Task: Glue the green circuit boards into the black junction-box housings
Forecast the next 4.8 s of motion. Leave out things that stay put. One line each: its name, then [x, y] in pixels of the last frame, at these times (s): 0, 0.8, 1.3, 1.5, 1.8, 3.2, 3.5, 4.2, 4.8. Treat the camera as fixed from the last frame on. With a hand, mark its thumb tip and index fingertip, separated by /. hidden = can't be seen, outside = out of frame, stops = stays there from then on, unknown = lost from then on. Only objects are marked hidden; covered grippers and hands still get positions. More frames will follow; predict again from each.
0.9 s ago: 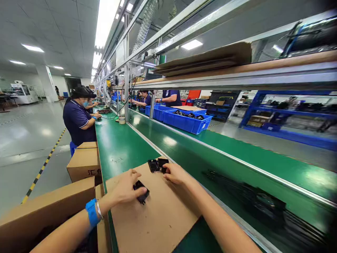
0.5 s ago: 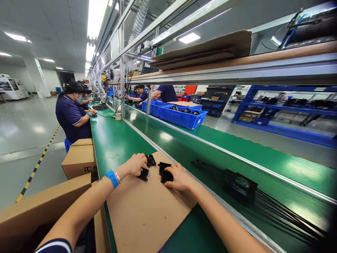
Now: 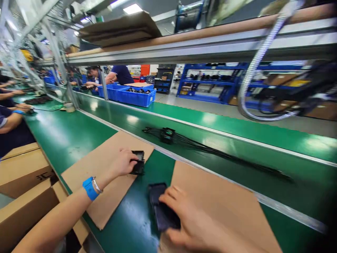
black junction-box housing: [138, 155] hidden hidden hidden [221, 231] hidden hidden hidden hidden
black junction-box housing: [137, 167] hidden hidden hidden outside hidden hidden hidden outside
black junction-box housing: [157, 194] hidden hidden hidden outside hidden hidden hidden outside
black junction-box housing: [167, 216] hidden hidden hidden outside hidden hidden hidden outside
left hand: [136, 162]/[137, 161] [141, 232]/[147, 220] [64, 230]/[62, 224] [47, 229]/[42, 226] [88, 214]/[83, 201] unknown

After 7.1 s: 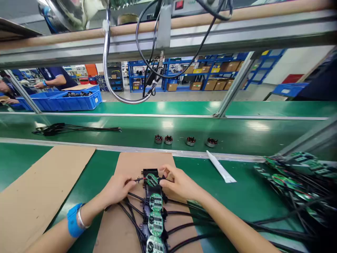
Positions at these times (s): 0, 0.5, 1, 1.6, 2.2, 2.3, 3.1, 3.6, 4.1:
round green circuit board with cables: [152, 180] [150, 173] stops
round green circuit board with cables: [156, 202] [155, 203] [157, 193] [153, 188] stops
round green circuit board with cables: [155, 224] [155, 224] [155, 224] [155, 224] [155, 216] [151, 210] stops
round green circuit board with cables: [155, 245] [155, 245] [155, 245] [155, 245] [155, 245] [155, 245] [150, 241] [166, 247] [157, 233]
left hand: [134, 181]/[133, 188] [141, 193]/[142, 190] [139, 189]/[140, 192] [135, 190]/[134, 193] [137, 211]/[138, 214] [135, 211]/[133, 215] outside/[148, 236] [147, 240]/[151, 230] [136, 230]/[134, 231]
right hand: [162, 182]/[160, 176] [159, 192]/[160, 190] [168, 192]/[166, 187] [168, 188]/[167, 193] [164, 223]/[160, 209] [170, 211]/[166, 206] outside [188, 240]/[192, 248] [175, 229]/[176, 233]

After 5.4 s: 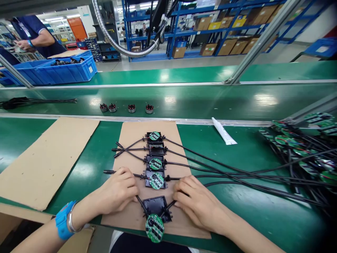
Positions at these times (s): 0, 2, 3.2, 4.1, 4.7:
round green circuit board with cables: [154, 228] [158, 203] [158, 203] [158, 203] hidden
white glue tube: [224, 132] [197, 139] [176, 147] [161, 138] [155, 101]
left hand: [136, 197]/[136, 197] [150, 151]/[156, 154] [136, 147]/[136, 146] [167, 146]/[165, 148] [155, 148]/[159, 147]
right hand: [180, 199]/[179, 201] [192, 149]/[194, 149] [181, 151]/[177, 152] [169, 150]/[168, 160] [160, 106]/[158, 103]

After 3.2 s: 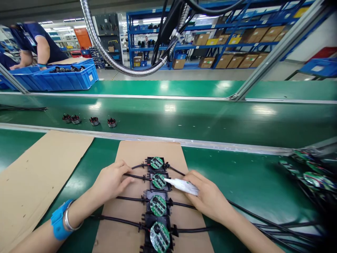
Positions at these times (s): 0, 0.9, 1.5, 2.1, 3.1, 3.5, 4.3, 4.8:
white glue tube: [183, 186] [169, 201] [165, 136] [152, 143] [157, 148] [159, 145] [155, 159] [164, 166]
left hand: [132, 178]/[133, 175] [176, 204]/[170, 194] [156, 185]/[162, 182] [156, 190]/[161, 176] [156, 190]/[160, 176] [156, 190]/[160, 176] [158, 215]/[163, 199] [157, 216]/[162, 200]
right hand: [188, 187]/[182, 187] [178, 207]/[176, 219] [164, 134]/[161, 129] [153, 127]/[152, 138] [157, 132]/[158, 145] [159, 128]/[159, 140] [159, 145]/[156, 159] [167, 150]/[166, 166]

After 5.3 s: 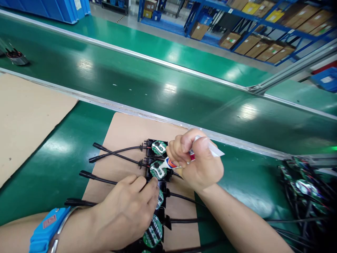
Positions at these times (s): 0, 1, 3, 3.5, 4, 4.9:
white glue tube: [189, 157] [188, 211] outside outside outside outside
left hand: [151, 207]/[159, 189] [138, 252]/[151, 218] unknown
right hand: [205, 136]/[189, 156] [203, 192]/[189, 213] outside outside unknown

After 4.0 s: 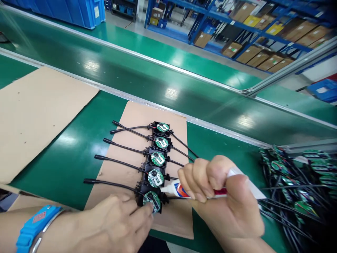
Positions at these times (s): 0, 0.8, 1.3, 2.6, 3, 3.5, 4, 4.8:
round green circuit board with cables: [152, 202] [151, 203] [151, 203] [150, 196] [150, 196] [150, 196] [150, 196] [150, 200]
white glue tube: [208, 188] [178, 210] [182, 203] outside [176, 187] [211, 233] [209, 213] [230, 141]
left hand: [137, 231]/[153, 217] [139, 234]/[151, 228] [138, 233]/[150, 228] outside [134, 235]/[150, 234] [157, 252]/[172, 244] [203, 217]/[201, 203] [131, 188]/[136, 187]
right hand: [242, 174]/[219, 192] [186, 202]/[178, 219] [191, 190]/[183, 208] unknown

